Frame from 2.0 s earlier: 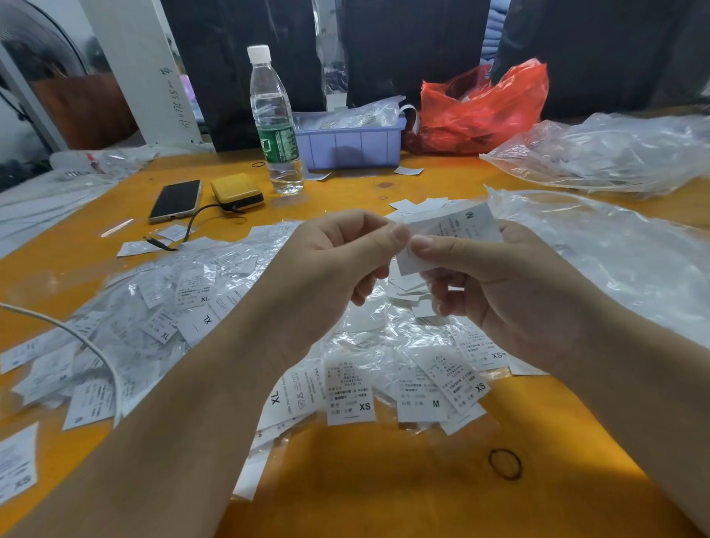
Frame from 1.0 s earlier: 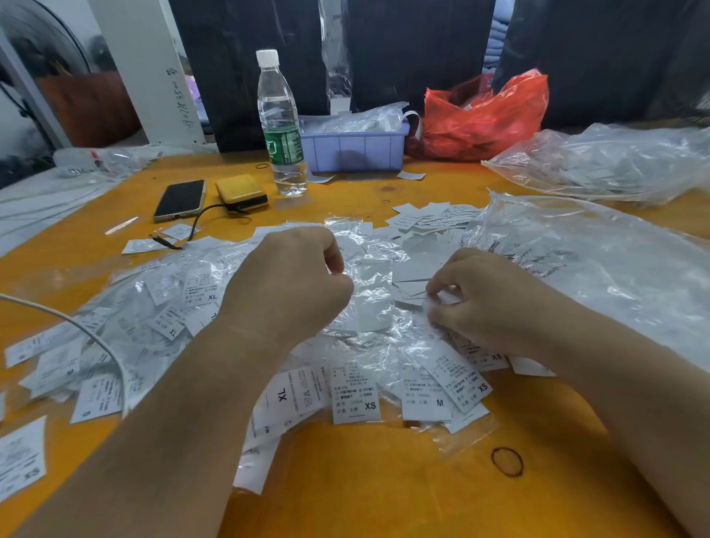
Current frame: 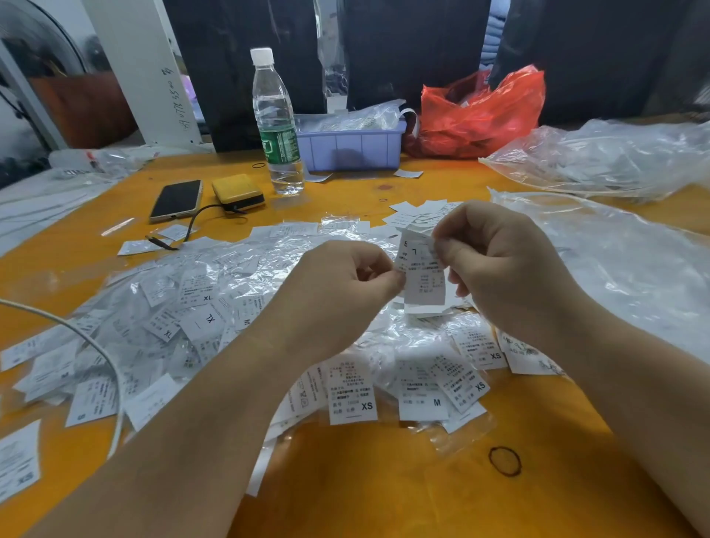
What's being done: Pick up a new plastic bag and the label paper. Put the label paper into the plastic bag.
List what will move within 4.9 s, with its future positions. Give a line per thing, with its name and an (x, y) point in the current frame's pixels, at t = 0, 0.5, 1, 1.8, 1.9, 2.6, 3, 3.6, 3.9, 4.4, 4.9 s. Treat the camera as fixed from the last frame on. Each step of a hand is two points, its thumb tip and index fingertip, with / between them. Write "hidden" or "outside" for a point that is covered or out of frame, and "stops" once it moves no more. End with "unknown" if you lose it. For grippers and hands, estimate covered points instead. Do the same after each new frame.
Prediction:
white XL paper label: (413, 251) (398, 265) (407, 273) (429, 311) (435, 325) (440, 319) (443, 318) (385, 262) (381, 262) (375, 262) (369, 263)
white L paper label: (425, 285) (432, 289) (435, 302) (476, 324) stops
small clear plastic bag: hidden hidden hidden hidden hidden hidden hidden (429, 252) (428, 256) (415, 270) (414, 260)
left hand: (404, 268)/(402, 289) (400, 280)/(382, 292) (409, 289)/(390, 295) (416, 317)/(402, 312) (429, 333)/(408, 326) (438, 324)/(413, 333) (437, 322)/(412, 331) (394, 269)/(378, 283) (380, 267)/(403, 282) (416, 260)/(407, 278) (415, 277)/(400, 279)
right hand: (443, 237)/(434, 247) (447, 253)/(441, 265) (434, 269)/(430, 280) (487, 267)/(464, 267) (479, 279)/(464, 279) (542, 287)/(488, 264) (524, 296)/(499, 245) (423, 274)/(424, 222) (435, 279)/(424, 225) (412, 267)/(405, 255) (389, 307)/(391, 331)

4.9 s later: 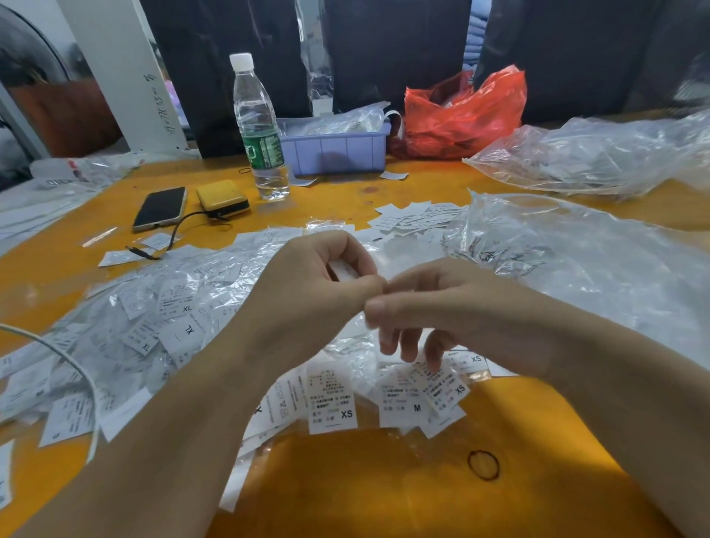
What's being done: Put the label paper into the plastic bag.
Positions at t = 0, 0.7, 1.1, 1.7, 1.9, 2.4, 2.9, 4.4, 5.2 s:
white XL paper label: (344, 270) (354, 254) (359, 244) (387, 264) (391, 275) (376, 262) (366, 256) (375, 254) (381, 260)
small clear plastic bag: (388, 266) (389, 243) (419, 197) (430, 190) (427, 190) (418, 197) (404, 219) (406, 223) (400, 229)
left hand: (391, 283)/(375, 285) (378, 248)/(375, 269) (348, 233)/(376, 227) (390, 266)/(397, 228) (397, 275)/(406, 233) (379, 262)/(382, 215) (374, 255)/(376, 210) (386, 253)/(384, 226) (379, 251)/(394, 226)
right hand: (363, 315)/(367, 338) (375, 297)/(374, 305) (410, 224)/(408, 255) (420, 217)/(408, 242) (412, 222)/(406, 249) (400, 234)/(405, 254) (391, 259)/(392, 267) (385, 264)/(380, 278) (382, 280)/(375, 286)

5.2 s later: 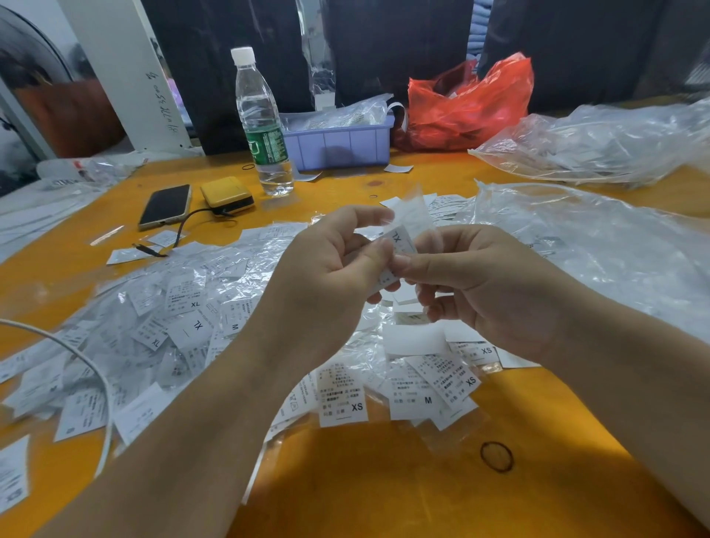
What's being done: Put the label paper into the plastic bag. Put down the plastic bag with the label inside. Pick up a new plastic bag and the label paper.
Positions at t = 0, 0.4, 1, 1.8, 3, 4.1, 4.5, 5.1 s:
white XL paper label: (390, 251) (398, 231) (416, 223) (406, 239) (407, 244) (397, 265) (399, 267) (406, 265)
small clear plastic bag: (409, 220) (428, 212) (427, 215) (416, 225) (409, 230) (402, 252) (400, 260) (404, 264)
left hand: (388, 242)/(403, 217) (377, 233)/(385, 257) (380, 236)/(397, 249) (393, 241)/(389, 255) (400, 242)/(380, 264) (383, 248)/(376, 272) (378, 258)/(374, 262) (395, 267)/(381, 258)
right hand: (392, 272)/(385, 278) (406, 246)/(402, 255) (395, 256)/(384, 260) (397, 257)/(385, 257) (397, 260)/(394, 267) (393, 275)/(392, 279) (393, 284)/(389, 281) (387, 288)/(395, 292)

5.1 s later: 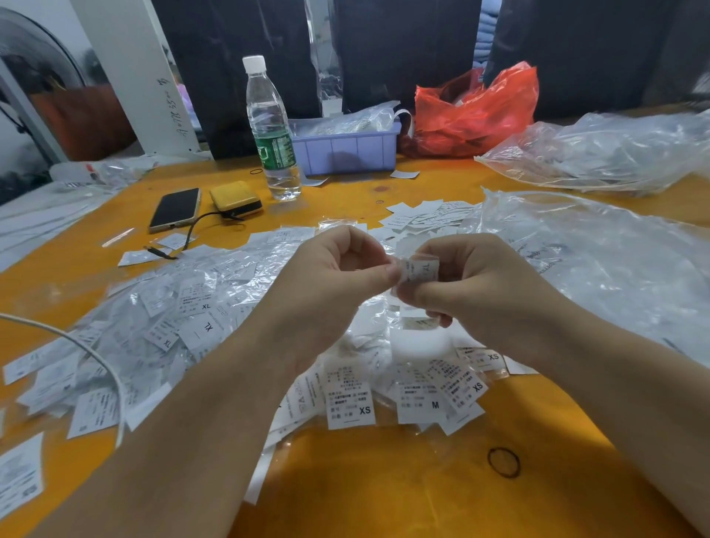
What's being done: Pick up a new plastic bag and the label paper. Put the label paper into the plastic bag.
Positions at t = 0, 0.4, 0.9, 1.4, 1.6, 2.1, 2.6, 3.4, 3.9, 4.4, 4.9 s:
white XL paper label: (415, 271) (411, 269) (409, 263) (331, 315) (336, 324) hidden hidden hidden hidden hidden hidden
small clear plastic bag: (413, 270) (409, 269) (406, 263) (333, 312) (338, 321) hidden hidden hidden hidden hidden hidden
white S paper label: hidden hidden hidden hidden (443, 308) (400, 269) (400, 283) (435, 311) (421, 299) hidden hidden
small clear plastic bag: hidden hidden hidden hidden hidden hidden hidden hidden (454, 253) (432, 263) (421, 262)
left hand: (403, 272)/(390, 263) (399, 273)/(371, 245) (391, 258)/(391, 265) (322, 278)/(321, 285) (315, 284)/(314, 264) (411, 274)/(418, 279) (402, 284)/(416, 290) (436, 312)/(453, 319) (420, 294)/(443, 265) (423, 239)/(425, 271) (436, 268)/(425, 273)
right hand: (396, 292)/(403, 297) (403, 291)/(402, 291) (406, 284)/(400, 278) (421, 294)/(411, 269) (421, 314)/(417, 307) (419, 252)/(414, 267) (466, 267)/(433, 262) (536, 313)/(511, 293) (464, 248)/(443, 223) (443, 263)/(425, 237) (440, 266)/(418, 242)

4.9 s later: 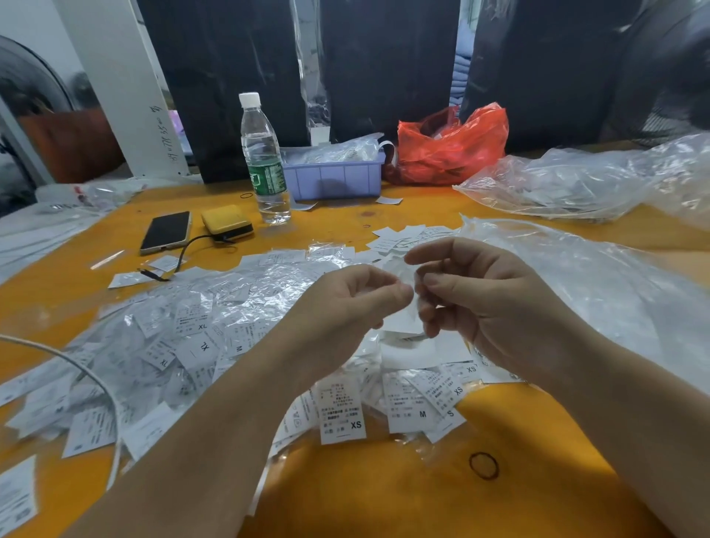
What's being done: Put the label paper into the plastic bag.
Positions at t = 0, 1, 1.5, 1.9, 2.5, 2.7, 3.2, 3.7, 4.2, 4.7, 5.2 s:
white S paper label: hidden (370, 271) (393, 278) (395, 293) stops
small clear plastic bag: (406, 283) (406, 245) (428, 226) (418, 243) (414, 242) (412, 242) (411, 241) (411, 249) (420, 238) (422, 237) (416, 245)
left hand: (419, 288)/(410, 293) (375, 268)/(389, 256) (399, 291)/(408, 282) (393, 282)/(403, 295) (388, 290)/(395, 309) (387, 289)/(394, 309) (382, 293)/(388, 313) (383, 290)/(389, 308) (384, 282)/(390, 301) (390, 287)/(398, 307) (386, 284)/(393, 303)
right hand: (422, 287)/(403, 266) (409, 267)/(398, 272) (419, 251)/(406, 252) (413, 260)/(398, 266) (402, 268)/(391, 270) (399, 278)/(388, 279) (401, 276)/(396, 274) (397, 282)/(399, 284) (401, 274)/(395, 277) (401, 270)/(392, 279) (397, 275)/(393, 280)

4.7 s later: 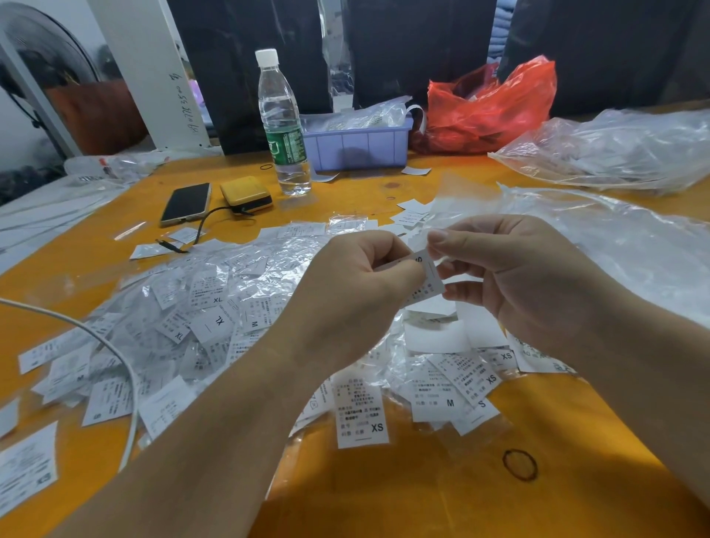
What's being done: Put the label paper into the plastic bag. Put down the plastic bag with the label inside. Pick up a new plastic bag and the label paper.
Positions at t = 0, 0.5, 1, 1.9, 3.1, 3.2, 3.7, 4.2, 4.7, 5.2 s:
white S paper label: (422, 277) (418, 274) (419, 276) (415, 275) (399, 290) (400, 287) (405, 272) (409, 285) (404, 288) (401, 284)
small clear plastic bag: (457, 205) (451, 214) (450, 218) (447, 216) (439, 232) (440, 229) (450, 217) (444, 221) stops
clear bag with XS label inside: (359, 414) (359, 414) (359, 414) (359, 414) (377, 394) (386, 373) stops
left hand: (418, 262)/(426, 285) (413, 259)/(421, 280) (413, 262)/(420, 285) (407, 260)/(411, 282) (395, 370)/(393, 279) (397, 344)/(391, 272) (412, 258)/(410, 288) (412, 271)/(410, 307) (409, 279)/(389, 310) (405, 276)/(391, 311)
right hand: (432, 242)/(420, 253) (427, 248)/(421, 255) (426, 248)/(421, 257) (419, 258)/(412, 266) (412, 269)/(414, 283) (413, 267)/(414, 281) (415, 257)/(415, 266) (421, 262)/(408, 268) (427, 242)/(417, 258) (423, 246)/(420, 265)

